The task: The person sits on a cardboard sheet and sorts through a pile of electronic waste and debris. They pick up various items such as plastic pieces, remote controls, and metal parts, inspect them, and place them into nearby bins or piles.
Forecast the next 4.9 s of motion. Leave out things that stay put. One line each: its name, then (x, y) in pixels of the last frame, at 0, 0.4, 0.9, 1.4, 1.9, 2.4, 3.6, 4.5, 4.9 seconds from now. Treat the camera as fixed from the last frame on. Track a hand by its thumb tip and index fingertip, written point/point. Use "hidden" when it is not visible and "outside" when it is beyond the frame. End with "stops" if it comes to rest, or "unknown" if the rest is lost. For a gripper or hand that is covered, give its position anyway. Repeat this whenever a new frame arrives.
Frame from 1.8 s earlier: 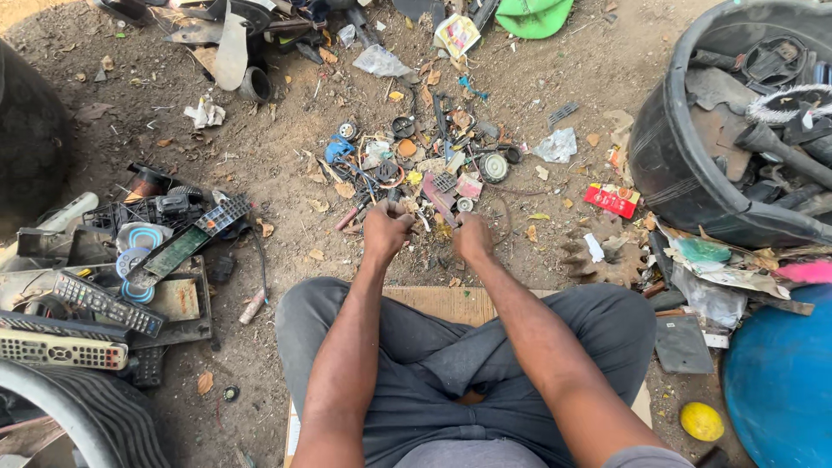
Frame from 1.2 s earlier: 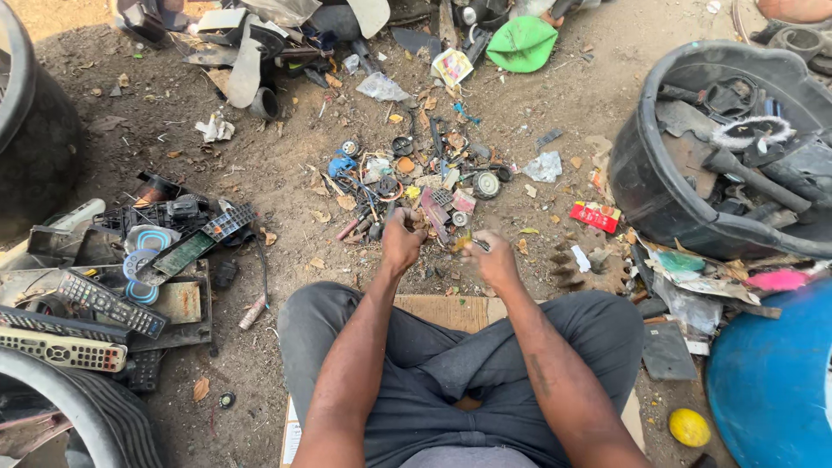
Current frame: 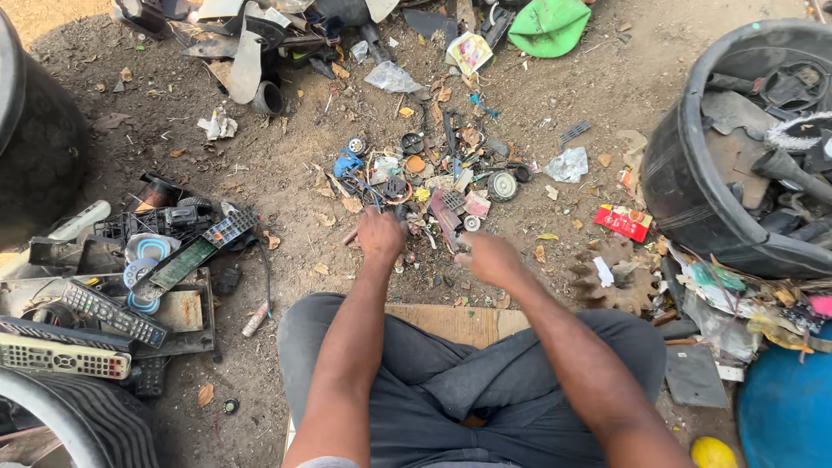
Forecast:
silver-faced round wheel: (503, 186) (503, 186) (446, 197) (416, 194) (401, 190) (351, 176) (423, 193) (649, 158) (793, 174)
black round cap: (412, 143) (412, 143) (412, 143) (412, 143) (412, 143) (411, 144) (438, 212) (644, 205) (755, 221)
small black ring: (521, 173) (521, 173) (521, 173) (487, 174) hidden hidden hidden hidden hidden
left hand: (401, 225)/(388, 230) (414, 207)/(398, 201) (427, 197)/(409, 189) (420, 197)/(425, 182) (401, 188)/(399, 171) (365, 176)/(347, 175) (418, 196)/(418, 178) (675, 183)/(636, 142) (499, 224)/(479, 197)
right hand: (460, 261)/(466, 246) (480, 221)/(484, 212) (466, 204)/(476, 169) (485, 178)/(478, 169) (446, 153)/(455, 156) (414, 164)/(418, 157) (447, 187)/(431, 185) (679, 197)/(651, 184) (532, 223)/(528, 218)

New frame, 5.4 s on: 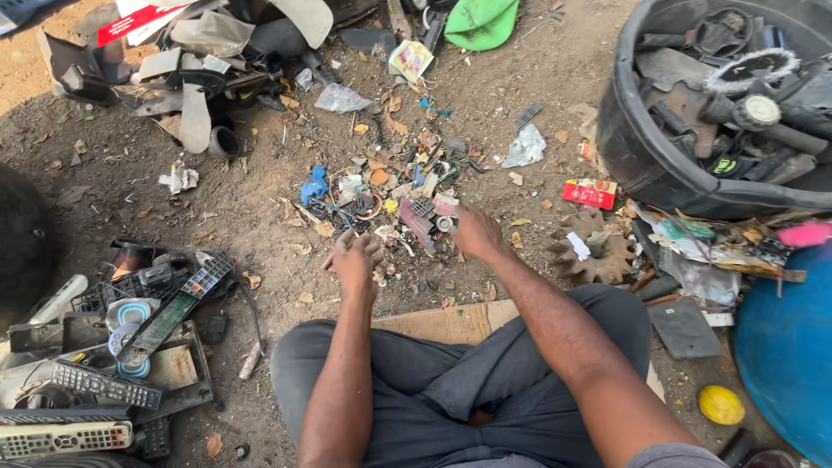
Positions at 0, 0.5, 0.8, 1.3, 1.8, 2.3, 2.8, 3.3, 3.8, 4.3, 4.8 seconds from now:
red plastic shard: (417, 225) (424, 200) (381, 244) (395, 274) stops
orange and white ring: hidden (366, 202) (366, 202) (366, 202) (366, 202) (366, 202) (366, 202) (366, 202) (396, 191) (403, 214) hidden
bunch of black plastic scraps and wires: hidden hidden hidden hidden hidden (345, 242) (393, 242) (369, 241) (352, 241) stops
left hand: (362, 239)/(352, 230) (380, 231)/(376, 227) (382, 237)/(384, 230) (387, 226)/(392, 230) (263, 241)/(272, 244) (340, 223)/(346, 225) (382, 221)/(389, 227) (362, 217)/(364, 217) (346, 222)/(342, 214) stops
right hand: (453, 231)/(456, 214) (434, 233)/(432, 229) (443, 231)/(439, 213) (421, 234)/(419, 225) (334, 224)/(339, 204) (427, 221)/(425, 216) (440, 245)/(439, 225) (430, 209)/(433, 200) (408, 195)/(404, 191) (408, 214)/(412, 201) (424, 231)/(418, 221)

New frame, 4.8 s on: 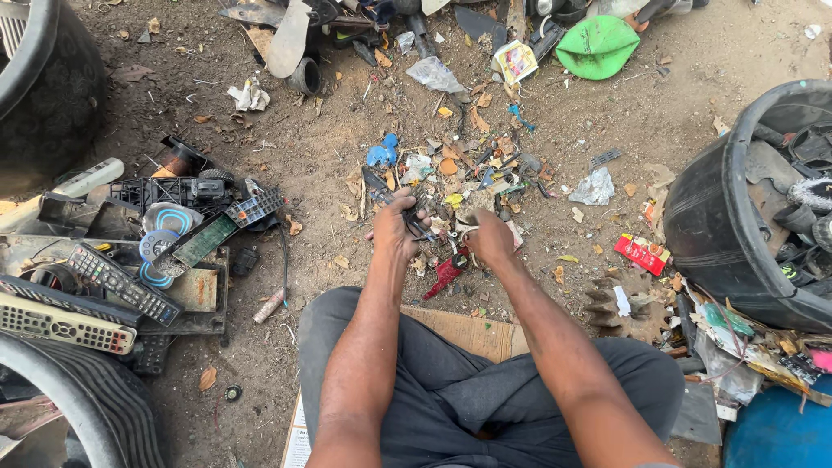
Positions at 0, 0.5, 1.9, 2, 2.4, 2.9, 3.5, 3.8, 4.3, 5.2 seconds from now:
bunch of black plastic scraps and wires: (415, 224) (472, 242) hidden hidden hidden hidden hidden hidden hidden hidden
small dark cylindrical part: hidden hidden hidden (480, 243) (471, 268) (723, 218) hidden hidden hidden hidden
pink-handled small tool: (380, 225) (380, 225) (380, 225) (380, 225) (380, 225) (380, 225) (380, 225) (380, 225) (471, 250) hidden
left hand: (412, 199)/(409, 188) (478, 236)/(474, 228) (412, 207)/(410, 208) (413, 212)/(413, 212) (454, 242)/(441, 224) (400, 208)/(393, 217) (399, 217)/(395, 225) (427, 224)/(424, 222) (456, 233)/(454, 235) (431, 220)/(423, 225)
right hand: (477, 233)/(473, 221) (503, 236)/(475, 227) (462, 253)/(455, 236) (477, 252)/(474, 238) (475, 248)/(468, 248) (728, 215)/(706, 197) (481, 250)/(482, 251) (475, 250)/(474, 247) (480, 240)/(476, 238) outside

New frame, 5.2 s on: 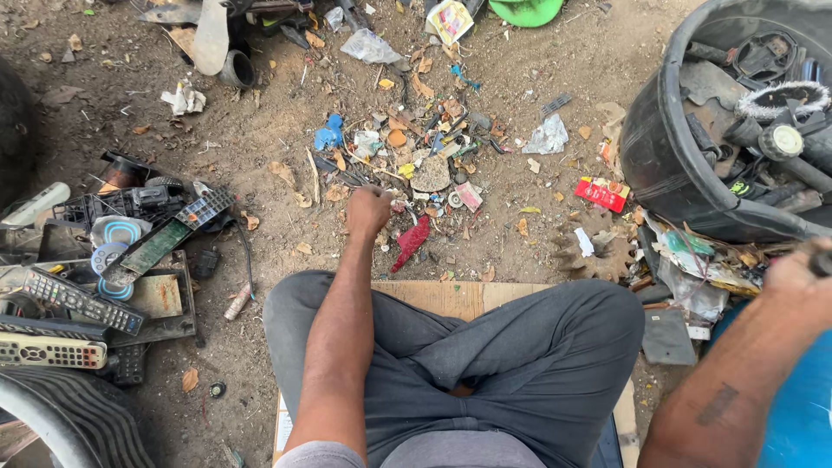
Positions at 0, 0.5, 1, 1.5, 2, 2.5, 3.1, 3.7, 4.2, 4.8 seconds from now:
red plastic shard: (412, 242) (437, 225) (470, 231) (448, 235) outside hidden hidden hidden hidden hidden
handful of black plastic bits: hidden hidden hidden hidden hidden (431, 260) (439, 221) (438, 213) (439, 220) (442, 209)
left hand: (391, 202)/(385, 208) (431, 229)/(422, 231) (449, 233)/(451, 226) (427, 218)/(428, 214) (214, 263)/(208, 249) (365, 166)/(345, 180) (426, 203)/(424, 213) (351, 160)/(346, 158) (378, 156)/(375, 160) (382, 197)/(406, 205)
right hand: (773, 210)/(778, 208) (570, 225)/(580, 216) (454, 254)/(457, 239) (475, 236)/(487, 212) (431, 249)/(442, 217) (423, 268)/(427, 243) (444, 212)/(441, 207) (438, 209)/(433, 203) (431, 221)/(435, 200) (446, 201)/(442, 191)

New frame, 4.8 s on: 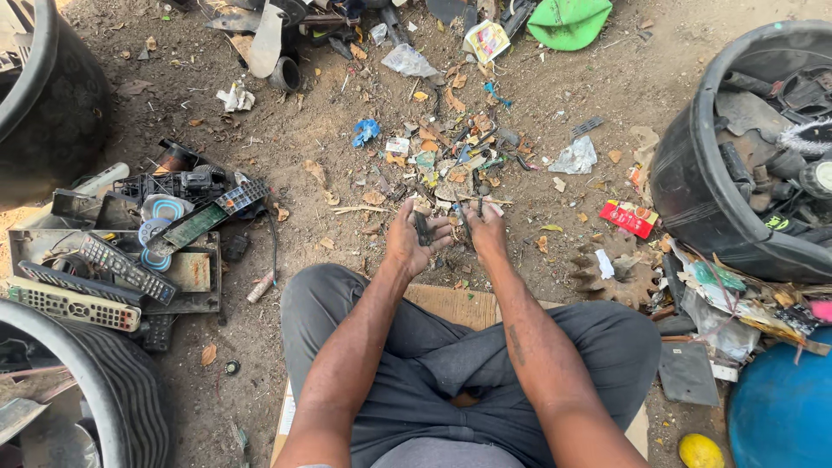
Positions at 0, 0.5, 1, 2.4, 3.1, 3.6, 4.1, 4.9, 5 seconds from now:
handful of black plastic bits: (465, 221) (481, 256) hidden hidden hidden hidden hidden hidden hidden
left hand: (407, 203)/(430, 213) (422, 199)/(422, 199) (424, 225)/(417, 221) (435, 188)/(436, 193) (498, 251)/(499, 223) (430, 200)/(426, 190) (424, 196)/(421, 188) (414, 191)/(410, 182) (416, 195)/(410, 185)
right hand: (470, 213)/(467, 203) (479, 233)/(475, 234) outside (493, 236)/(489, 228) (507, 221)/(496, 225) (749, 346)/(761, 345) (744, 386)/(754, 384) (812, 363)/(828, 365) (708, 301)/(716, 299)

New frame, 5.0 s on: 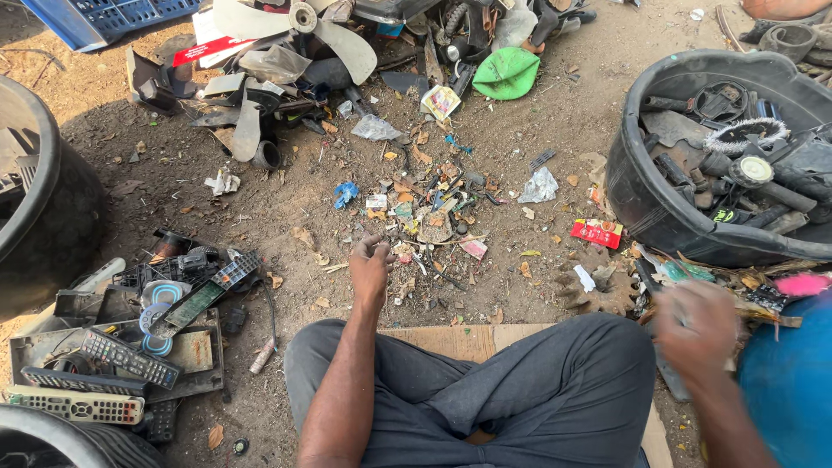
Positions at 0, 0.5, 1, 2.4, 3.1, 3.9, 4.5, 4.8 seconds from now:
beige rounded pad: (435, 230) (435, 230) (435, 230) (448, 245) (450, 225) (610, 253) (705, 192) (705, 192)
left hand: (384, 247)/(378, 239) (348, 213)/(327, 208) (414, 184)/(388, 176) (436, 242)/(433, 239) (434, 242)/(438, 232) (399, 268)/(386, 254) (390, 256)/(373, 242) (391, 251)/(376, 241)
right hand: (659, 300)/(664, 297) (452, 307)/(443, 285) (445, 306)/(436, 282) (451, 291)/(447, 275) (456, 253)/(460, 225) (610, 252)/(605, 247) (516, 238)/(516, 229) (448, 279)/(447, 261)

